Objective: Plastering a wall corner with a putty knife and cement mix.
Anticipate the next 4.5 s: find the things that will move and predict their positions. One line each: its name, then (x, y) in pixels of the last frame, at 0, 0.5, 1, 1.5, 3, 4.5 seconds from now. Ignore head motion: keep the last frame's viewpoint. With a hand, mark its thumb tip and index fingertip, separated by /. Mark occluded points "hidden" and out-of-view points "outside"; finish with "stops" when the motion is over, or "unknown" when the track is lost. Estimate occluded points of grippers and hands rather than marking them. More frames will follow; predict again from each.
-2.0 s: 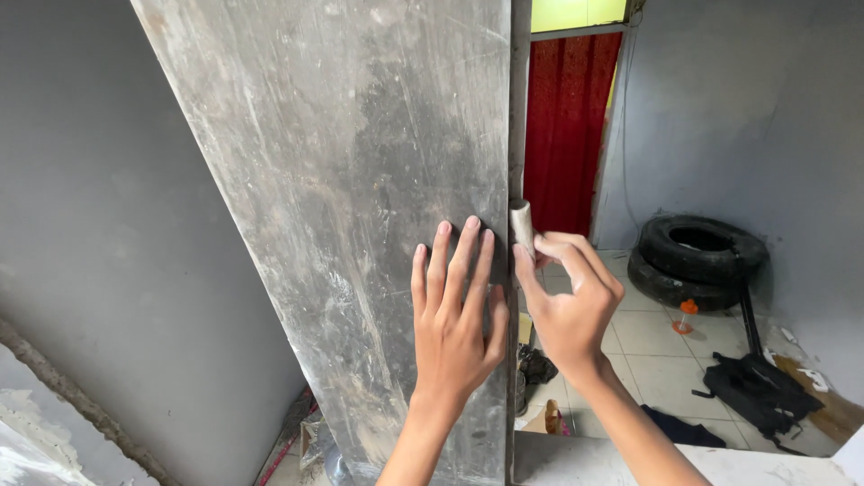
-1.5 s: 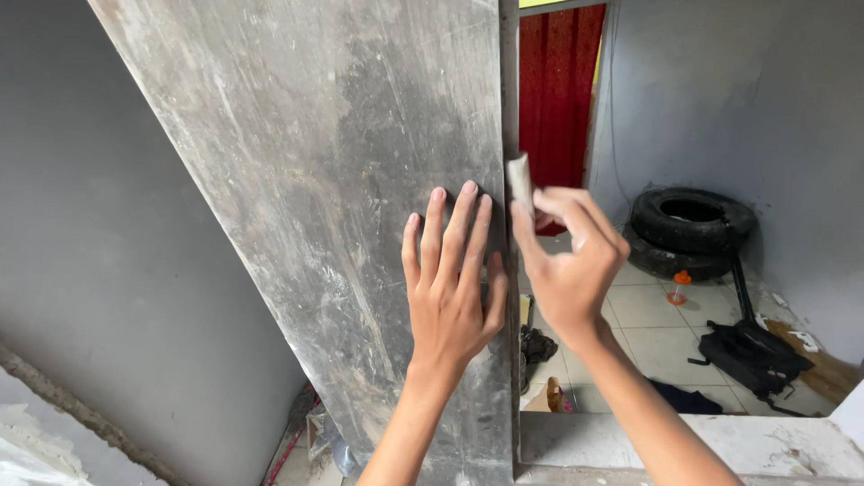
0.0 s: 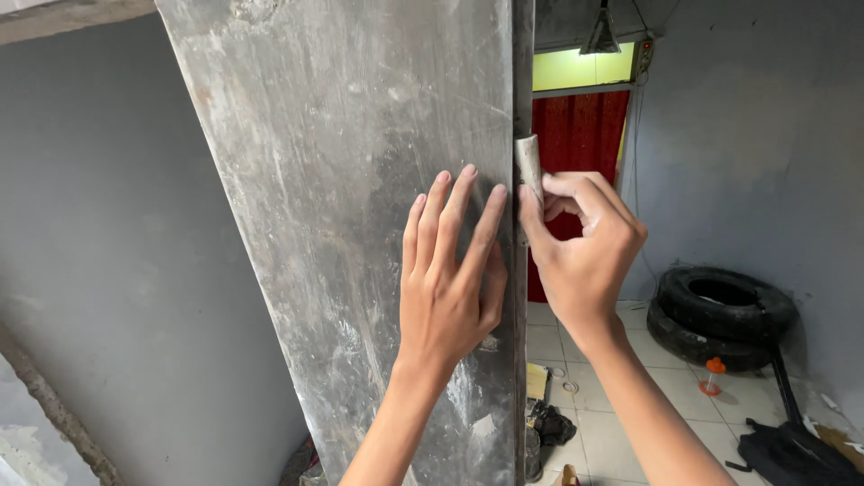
rolled piece of sandpaper: (529, 178) (530, 167) (530, 146) (536, 184) (550, 44) outside
left hand: (487, 249)/(498, 188) (485, 232)/(504, 165) (487, 226)/(504, 156) (485, 245)/(494, 178) (511, 170)/(520, 74) outside
right hand: (527, 189)/(540, 181) (530, 180)/(543, 172) (528, 158)/(541, 152) (530, 194)/(538, 182) (546, 60)/(558, 61) outside

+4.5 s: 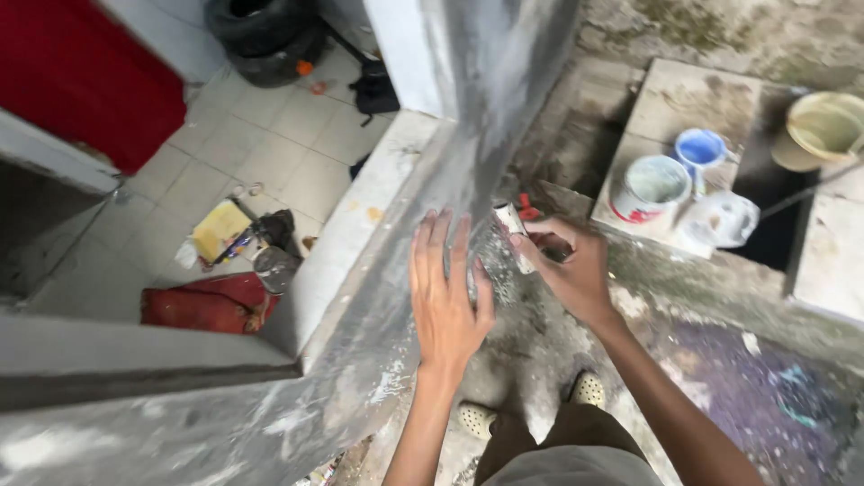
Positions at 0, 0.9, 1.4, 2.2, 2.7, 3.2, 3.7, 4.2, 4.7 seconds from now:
rolled piece of sandpaper: (514, 236) (687, 258) (656, 226) hidden hidden hidden hidden hidden hidden
putty knife with red and grey handle: hidden hidden (643, 203) (647, 192) (639, 185) (635, 196) (632, 200) (641, 189) (628, 200)
left hand: (472, 264)/(463, 218) (634, 217)/(636, 196) (623, 186)/(610, 171) (612, 182)/(605, 173) stops
right hand: (515, 241)/(519, 227) (690, 252)/(687, 256) (658, 222)/(661, 227) (649, 199)/(656, 199) (642, 189)/(650, 189) (643, 197)/(647, 198) (645, 201)/(648, 204) (640, 190)/(652, 196) (641, 199)/(645, 202)

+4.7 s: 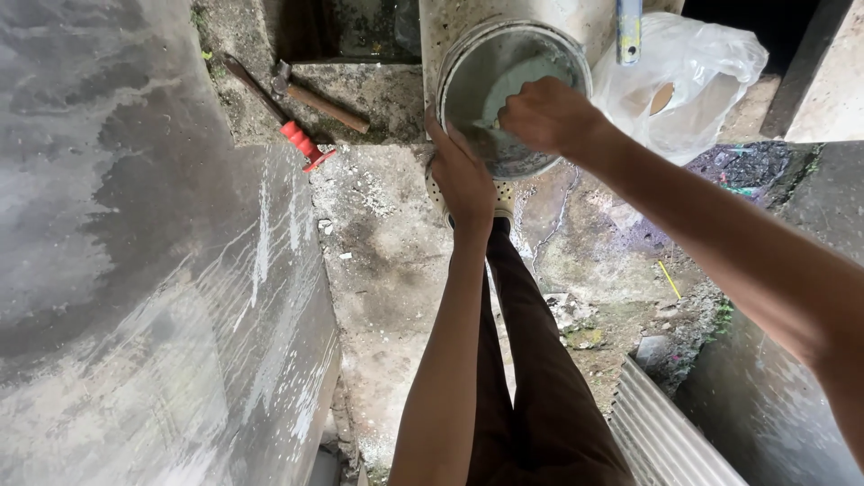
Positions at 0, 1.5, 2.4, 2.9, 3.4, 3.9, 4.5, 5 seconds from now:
putty knife with red and grey handle: (498, 123) (502, 129) (508, 117) (521, 114) (616, 148) outside hidden hidden
left hand: (453, 127)/(434, 105) (465, 126)/(444, 103) (469, 126)/(447, 102) (463, 125)/(444, 103) (477, 152)/(438, 105) unknown
right hand: (520, 118)/(529, 121) (527, 130)/(533, 129) (508, 138)/(518, 113) (524, 136)/(537, 125) (631, 194)/(619, 213) unknown

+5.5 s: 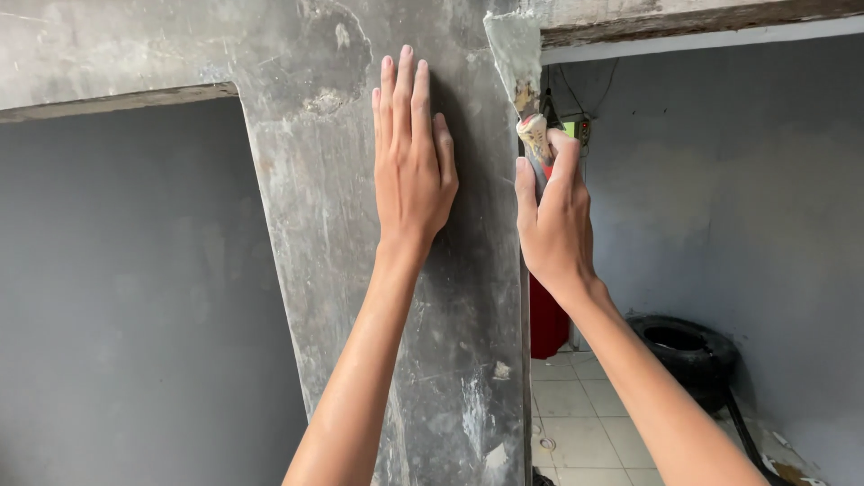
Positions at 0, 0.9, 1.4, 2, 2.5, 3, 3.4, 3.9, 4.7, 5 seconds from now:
putty knife with red and grey handle: (531, 119) (520, 104) (532, 140) (530, 140) (535, 143) (524, 143) (529, 113) (563, 127) (572, 143) (542, 109)
left hand: (434, 117)/(419, 62) (427, 121)/(413, 61) (417, 132)/(401, 57) (420, 134)/(407, 60) (421, 137)/(405, 63) (420, 136)/(403, 64) (419, 133)/(404, 62) (420, 131)/(407, 65) (448, 125)/(437, 55) (446, 120)/(430, 51)
right hand: (522, 162)/(545, 134) (510, 145)/(531, 136) (516, 182)/(538, 168) (516, 182)/(542, 166) (527, 181)/(547, 169) (517, 182)/(543, 152) (522, 157)/(547, 130) (553, 164)/(562, 140) (576, 169)/(552, 181) (553, 128)/(530, 157)

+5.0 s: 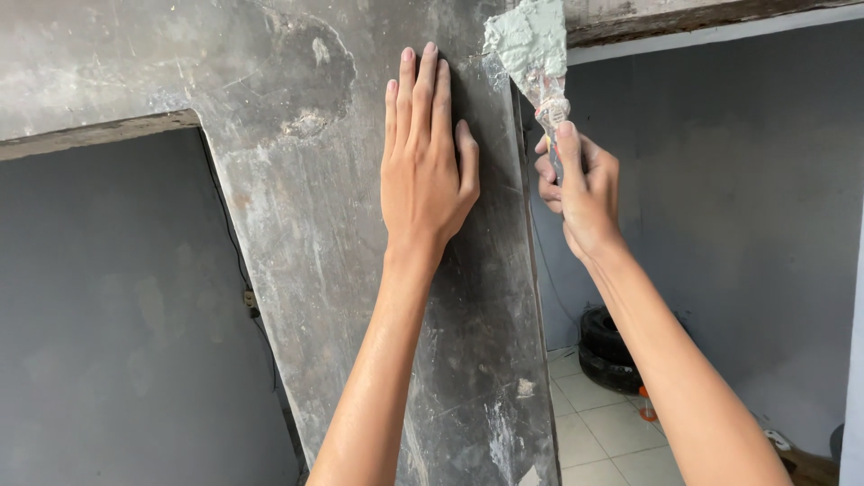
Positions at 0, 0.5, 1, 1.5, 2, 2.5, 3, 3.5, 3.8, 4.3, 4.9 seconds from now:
putty knife with red and grey handle: (551, 105) (591, 142) (535, 118) (576, 128) (564, 125) (506, 108) (508, 96) (555, 93) (533, 109) (556, 82) (544, 87)
left hand: (457, 125)/(436, 56) (457, 129)/(438, 63) (446, 127)/(431, 55) (441, 141)/(423, 65) (435, 144)/(418, 72) (445, 150)/(419, 84) (435, 160)/(411, 95) (438, 158)/(414, 97) (437, 159)/(414, 98) (440, 159)/(418, 97) (447, 154)/(426, 93)
right hand: (565, 123)/(541, 155) (588, 169)/(570, 169) (542, 148)/(559, 94) (575, 165)/(596, 113) (568, 164)/(579, 109) (511, 149)/(525, 90) (516, 145)/(524, 86) (555, 139)/(569, 79) (537, 151)/(546, 97) (556, 107)/(545, 114) (553, 93)/(548, 130)

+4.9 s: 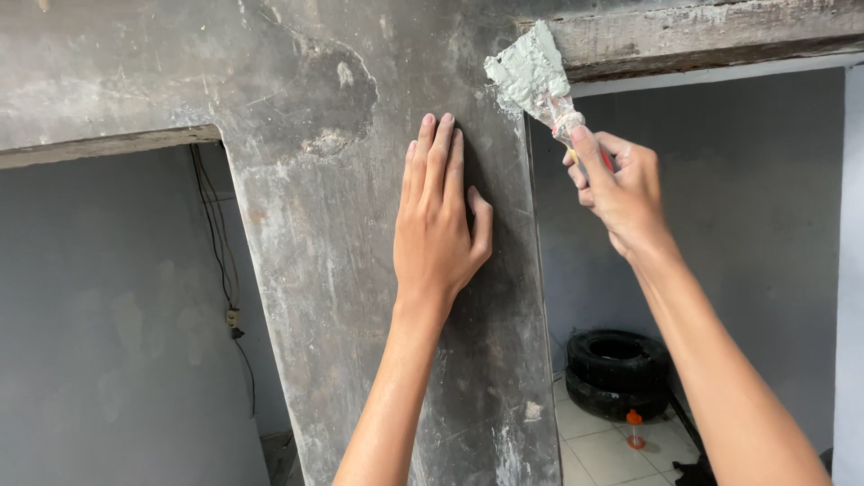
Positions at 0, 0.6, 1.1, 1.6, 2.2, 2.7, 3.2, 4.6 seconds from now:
putty knife with red and grey handle: (566, 123) (624, 139) (555, 133) (575, 140) (589, 127) (550, 139) (558, 169) (595, 115)
left hand: (470, 190)/(451, 128) (471, 193)/(450, 130) (468, 189)/(447, 128) (471, 191)/(447, 128) (466, 190)/(444, 126) (465, 192)/(442, 122) (447, 201)/(435, 131) (458, 199)/(443, 123)
right hand: (576, 130)/(568, 164) (630, 150)/(614, 184) (549, 152)/(565, 171) (582, 156)/(571, 183) (586, 144)/(583, 166) (548, 165)/(566, 126) (557, 201)/(567, 158) (595, 129)/(577, 142)

